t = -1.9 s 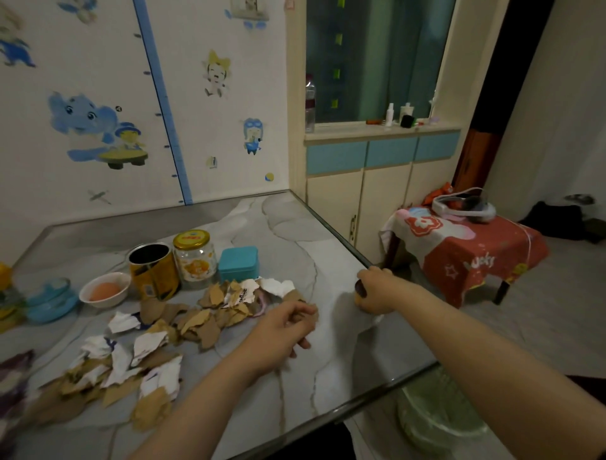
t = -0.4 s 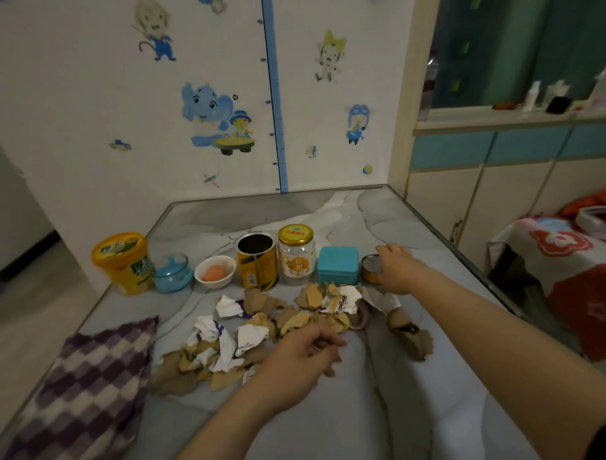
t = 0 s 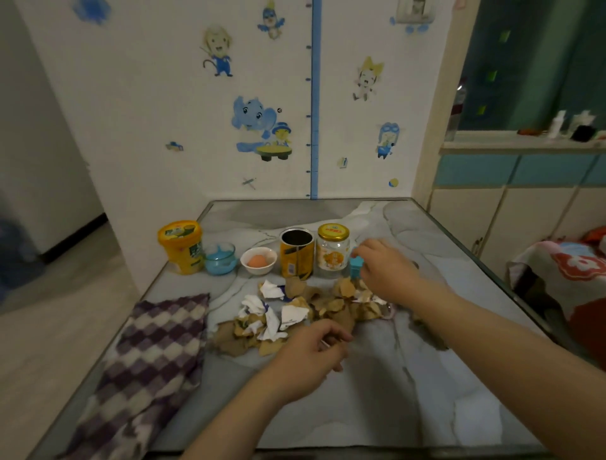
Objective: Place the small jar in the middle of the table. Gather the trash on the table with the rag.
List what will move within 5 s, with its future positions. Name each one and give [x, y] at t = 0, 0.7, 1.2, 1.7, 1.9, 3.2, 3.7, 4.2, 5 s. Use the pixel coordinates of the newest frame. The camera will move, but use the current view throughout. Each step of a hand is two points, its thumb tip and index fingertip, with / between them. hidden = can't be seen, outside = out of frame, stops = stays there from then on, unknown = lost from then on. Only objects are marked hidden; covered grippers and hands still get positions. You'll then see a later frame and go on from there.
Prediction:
purple and white checkered rag: [151, 360] [113, 371] [125, 372] [117, 359] [152, 339] [174, 302] [203, 296] [244, 302] [279, 311]
pile of brown and white paper scraps: [298, 311] [298, 311] [298, 311] [298, 311] [298, 311] [320, 309] [314, 303] [335, 307] [363, 313]
left hand: [342, 342]/[351, 339] [139, 426]/[138, 404] outside/[128, 416] [104, 359]/[107, 355] [129, 301]/[126, 280] [170, 295]/[167, 295] [235, 273]/[233, 276] [272, 280]/[267, 282] [305, 289]/[299, 289]
right hand: [363, 263]/[350, 247] [138, 419]/[139, 386] [160, 427]/[152, 412] [157, 344]/[151, 332] [179, 302]/[194, 273] [248, 369]/[255, 330] [292, 382]/[303, 346] [311, 353]/[330, 304] [355, 354]/[368, 310]

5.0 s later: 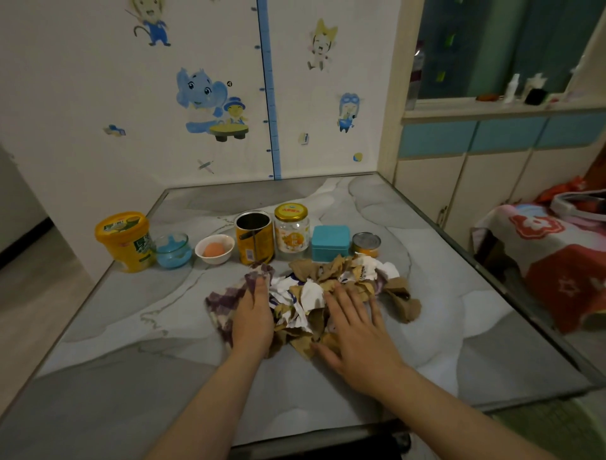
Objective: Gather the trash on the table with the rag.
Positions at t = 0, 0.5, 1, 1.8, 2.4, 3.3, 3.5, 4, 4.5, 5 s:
purple and white checkered rag: [230, 302] [254, 306] [272, 303] [296, 289] [286, 299] [335, 309] [334, 306] [351, 306] [355, 298] [363, 287]
pile of brown and white paper scraps: [322, 294] [348, 291] [368, 286] [367, 293] [379, 281] [428, 285] [425, 283] [440, 280] [440, 276] [434, 273]
left hand: [258, 276]/[255, 276] [287, 277]/[283, 280] [305, 277]/[303, 280] [288, 291]/[288, 292] [294, 287]/[288, 290] [363, 278]/[342, 280] [364, 280]/[342, 280] [385, 279]/[364, 277] [381, 271]/[360, 275] [383, 262]/[361, 266]
right hand: [312, 338]/[326, 290] [331, 339]/[348, 287] [347, 327]/[364, 279] [344, 335]/[350, 268] [327, 339]/[342, 293] [440, 332]/[472, 263] [441, 331]/[470, 262] [444, 330]/[464, 265] [446, 315]/[481, 256] [432, 300]/[467, 252]

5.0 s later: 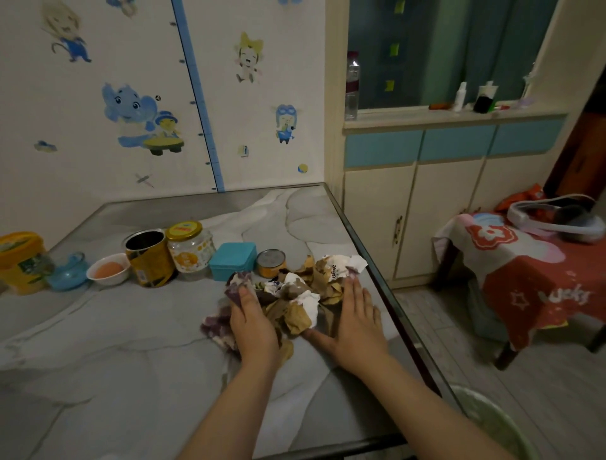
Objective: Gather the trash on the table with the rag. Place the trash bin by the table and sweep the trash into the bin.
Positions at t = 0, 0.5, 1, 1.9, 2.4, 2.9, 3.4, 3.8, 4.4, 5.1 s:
purple and white checkered rag: [225, 313] [239, 311] [226, 273] [326, 311] [265, 334] [218, 324] [257, 308] [231, 312] stops
left hand: [242, 286]/[236, 289] [261, 285]/[253, 285] [219, 274]/[224, 270] [287, 282]/[327, 274] [251, 338]/[245, 318] [194, 285]/[195, 286] [252, 272]/[243, 267] [280, 302]/[266, 272] [498, 409]/[500, 379] [470, 401]/[464, 387]
right hand: [301, 326]/[351, 272] [297, 330]/[341, 274] [310, 348]/[348, 273] [336, 322]/[351, 281] [303, 329]/[304, 307] [310, 339]/[301, 327] [318, 326]/[310, 313] [336, 325]/[331, 310] [491, 377]/[469, 355] [495, 389]/[482, 378]

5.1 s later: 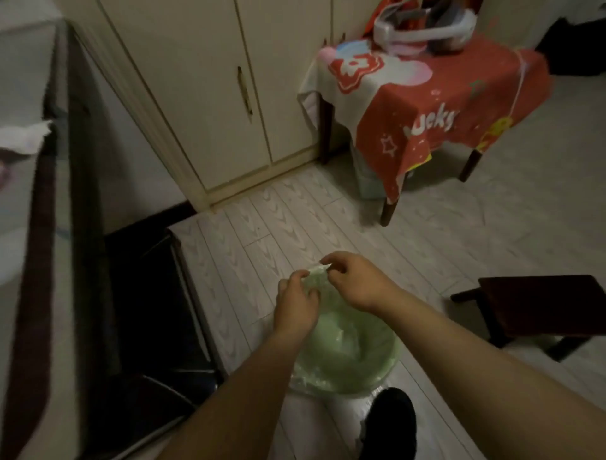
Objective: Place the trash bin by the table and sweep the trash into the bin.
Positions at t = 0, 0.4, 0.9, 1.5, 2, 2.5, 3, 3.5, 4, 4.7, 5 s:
green plastic trash bin with clear liner: [343, 337] [337, 329] [346, 326] [362, 149] [221, 53] outside outside outside hidden outside outside
left hand: [313, 287]/[310, 273] [293, 311]/[276, 285] [296, 310]/[292, 297] [262, 167]/[251, 148] [91, 96]/[106, 70] [24, 73]/[19, 35] outside outside outside outside outside
right hand: [331, 268]/[321, 258] [325, 276]/[318, 269] [336, 267]/[337, 257] [383, 98]/[442, 16] outside outside outside outside outside outside outside

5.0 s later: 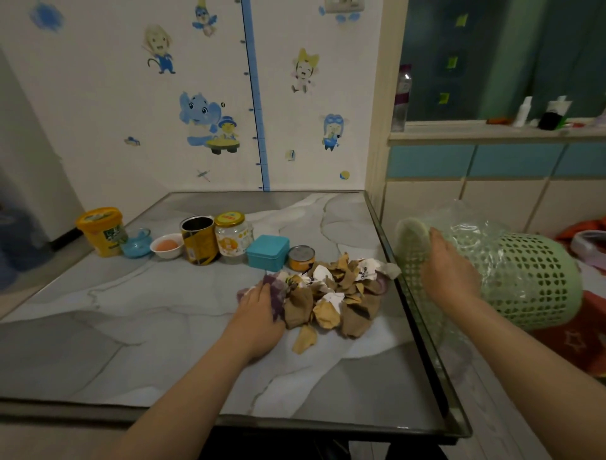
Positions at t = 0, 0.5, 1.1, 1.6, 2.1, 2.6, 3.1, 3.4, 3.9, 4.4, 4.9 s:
purple and white checkered rag: [272, 296] [271, 302] [258, 291] [286, 292] [306, 289] [309, 281] [324, 275] [331, 271] [346, 269] [363, 264] [379, 265]
pile of brown and white paper scraps: [333, 297] [333, 297] [333, 297] [344, 297] [360, 294] [368, 291] [376, 288] [381, 286] [385, 280] [393, 274] [401, 271]
green plastic trash bin with clear liner: [490, 275] [490, 280] [485, 283] [485, 279] [488, 279] [483, 275] [482, 276] stops
left hand: [284, 313]/[270, 277] [276, 302]/[248, 291] [246, 274]/[238, 276] [282, 283]/[262, 270] [304, 277]/[294, 266] [313, 277]/[306, 265] [334, 275]/[324, 260] [343, 273]/[335, 260] [358, 270]/[349, 258] [377, 269]/[365, 257] [393, 270]/[387, 257]
right hand: [434, 264]/[437, 227] [433, 266]/[436, 232] [433, 265]/[434, 236] [432, 264]/[431, 237] [432, 263]/[431, 238] [425, 260]/[426, 233] [424, 259]/[427, 231] [426, 259]/[426, 231] [426, 260]/[425, 230] [426, 257]/[425, 230] [424, 256]/[423, 232]

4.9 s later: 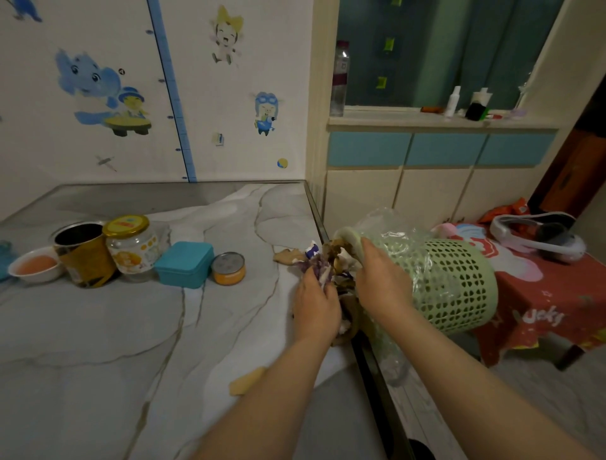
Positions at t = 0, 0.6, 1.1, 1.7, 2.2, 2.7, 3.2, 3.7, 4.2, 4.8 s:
purple and white checkered rag: [319, 268] [301, 267] [288, 260] [334, 261] [322, 300] [361, 308] [265, 316] [233, 354] [226, 371] [373, 311]
pile of brown and white paper scraps: [341, 280] [348, 319] [348, 319] [351, 323] [358, 334] hidden hidden hidden hidden hidden
green plastic trash bin with clear liner: [419, 283] [415, 288] [412, 286] [416, 287] [426, 306] [439, 313] [443, 321] [460, 335] [464, 341] [454, 342]
left hand: [332, 281]/[326, 264] [289, 253]/[288, 244] [282, 233]/[278, 231] [320, 246]/[321, 243] [308, 283]/[307, 277] [349, 300]/[346, 290] [249, 296]/[243, 276] [215, 335]/[216, 320] [209, 367]/[203, 342] [369, 314]/[365, 300]
right hand: [365, 262]/[363, 235] [369, 264]/[368, 234] [370, 262]/[371, 233] [372, 260]/[370, 233] [378, 272]/[378, 247] [389, 278]/[385, 251] [383, 289]/[377, 260] [386, 307]/[375, 271] [389, 313]/[378, 275] [409, 307]/[405, 273]

